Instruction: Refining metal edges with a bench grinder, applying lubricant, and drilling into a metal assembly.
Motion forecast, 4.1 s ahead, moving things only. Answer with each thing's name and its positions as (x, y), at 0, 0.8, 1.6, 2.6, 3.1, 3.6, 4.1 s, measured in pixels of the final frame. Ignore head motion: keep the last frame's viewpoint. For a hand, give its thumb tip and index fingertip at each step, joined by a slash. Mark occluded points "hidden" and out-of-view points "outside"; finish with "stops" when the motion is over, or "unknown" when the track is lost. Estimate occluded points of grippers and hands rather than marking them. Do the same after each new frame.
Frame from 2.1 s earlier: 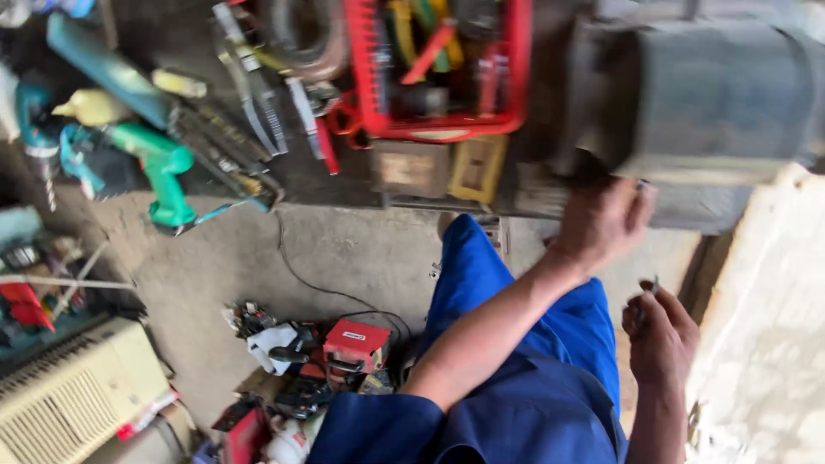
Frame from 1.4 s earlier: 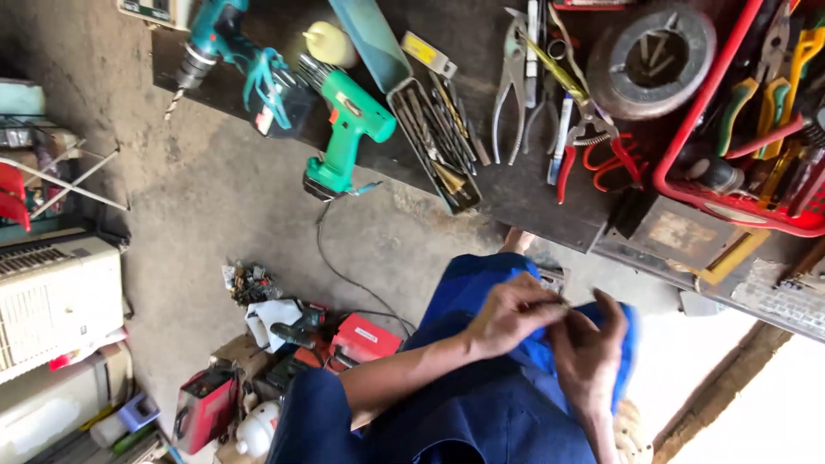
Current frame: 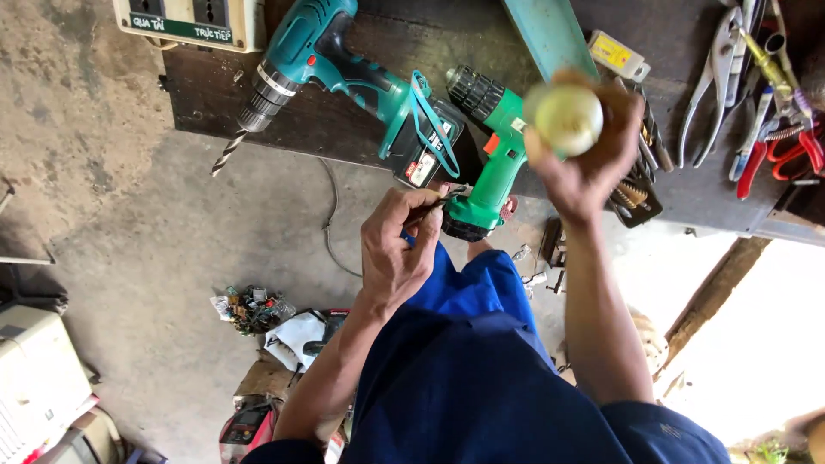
twist drill bit: (445, 198) (590, 275) (622, 293) (613, 298) (609, 298) stops
yellowish oil squeeze bottle: (566, 119) (646, 328) (665, 350) (652, 354) (650, 354) (648, 355) (644, 356)
left hand: (436, 210)/(438, 203) (580, 274)/(584, 270) (613, 290)/(615, 286) (607, 294)/(608, 291) (602, 294)/(603, 291) stops
right hand: (529, 136)/(591, 91) (621, 325)/(657, 306) (640, 342)/(680, 331) (632, 349)/(667, 337) (633, 349)/(665, 337) (632, 349)/(663, 337) (626, 348)/(658, 337)

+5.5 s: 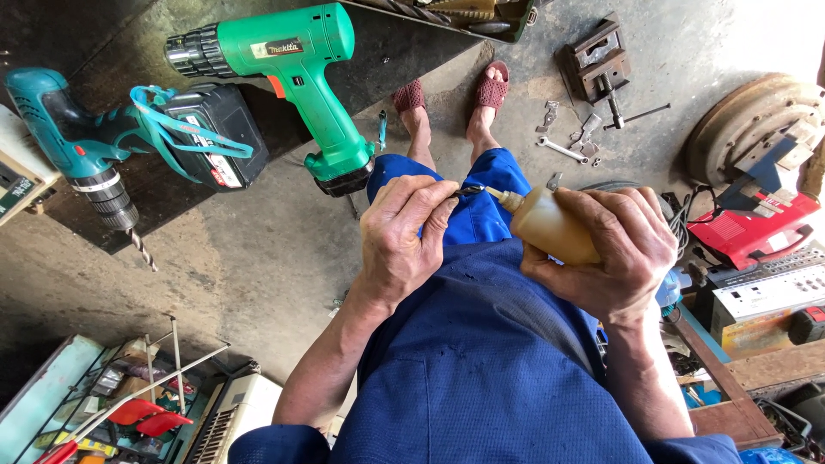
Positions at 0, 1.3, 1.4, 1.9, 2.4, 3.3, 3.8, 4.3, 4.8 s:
twist drill bit: (468, 191) (469, 195) (471, 195) (496, 195) (508, 193) (501, 167) (491, 201) (432, 192) (250, 239)
yellowish oil squeeze bottle: (553, 227) (550, 233) (552, 234) (570, 241) (577, 240) (734, 7) hidden hidden hidden
left hand: (454, 198)/(456, 184) (456, 201)/(459, 187) (458, 201)/(462, 187) (486, 199)/(487, 187) (496, 196)/(498, 184) (506, 174)/(501, 165) (502, 202)/(494, 199) (439, 198)/(443, 194) (271, 247)/(265, 233)
right hand: (528, 228)/(561, 194) (528, 233)/(560, 203) (528, 234)/(562, 206) (541, 243)/(584, 215) (551, 238)/(592, 212) (710, 10)/outside unknown

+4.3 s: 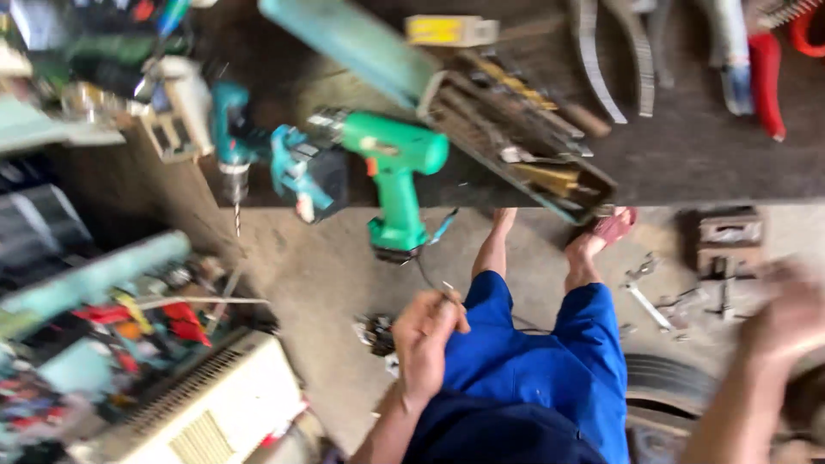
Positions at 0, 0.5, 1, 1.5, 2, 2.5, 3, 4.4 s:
twist drill bit: (450, 294) (300, 248) (316, 196) (584, 380) outside outside outside outside
green cordless drill: (392, 157) (395, 147) (486, 299) outside outside outside outside outside
left hand: (450, 303)/(459, 299) (310, 262)/(313, 249) (287, 178)/(293, 163) (578, 393)/(603, 387) outside outside outside outside
right hand: (794, 283)/(784, 259) (399, 207)/(438, 168) (454, 309)/(477, 292) (525, 448)/(540, 431) outside outside outside outside

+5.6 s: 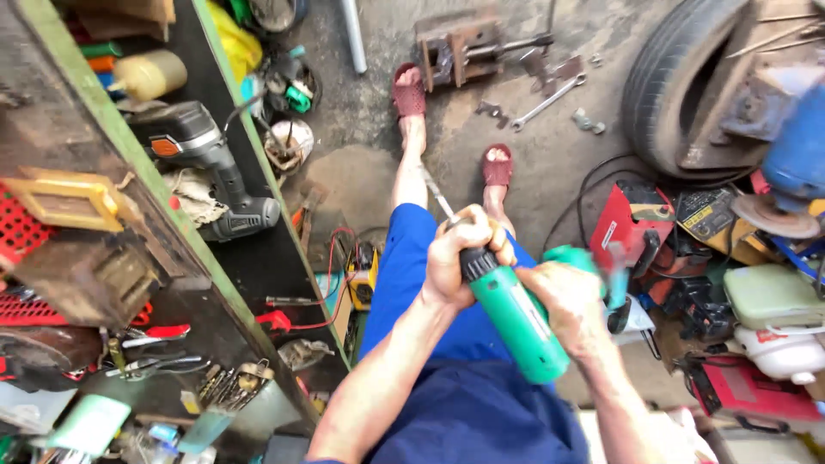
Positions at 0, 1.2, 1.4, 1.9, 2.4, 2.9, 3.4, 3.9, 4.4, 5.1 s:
twist drill bit: (437, 193) (450, 42) stops
green cordless drill: (518, 309) (454, 96) (454, 95) (444, 88) stops
left hand: (491, 237)/(482, 238) (466, 90)/(441, 92) (467, 87)/(442, 89) (453, 77)/(440, 84) stops
right hand: (527, 292)/(509, 281) (473, 101)/(466, 89) (472, 101)/(467, 89) (467, 84)/(463, 83) (468, 82)/(466, 85) (465, 86)/(468, 89) (466, 94)/(472, 94) (460, 86)/(465, 90) (460, 89)/(467, 89) (458, 94)/(467, 94)

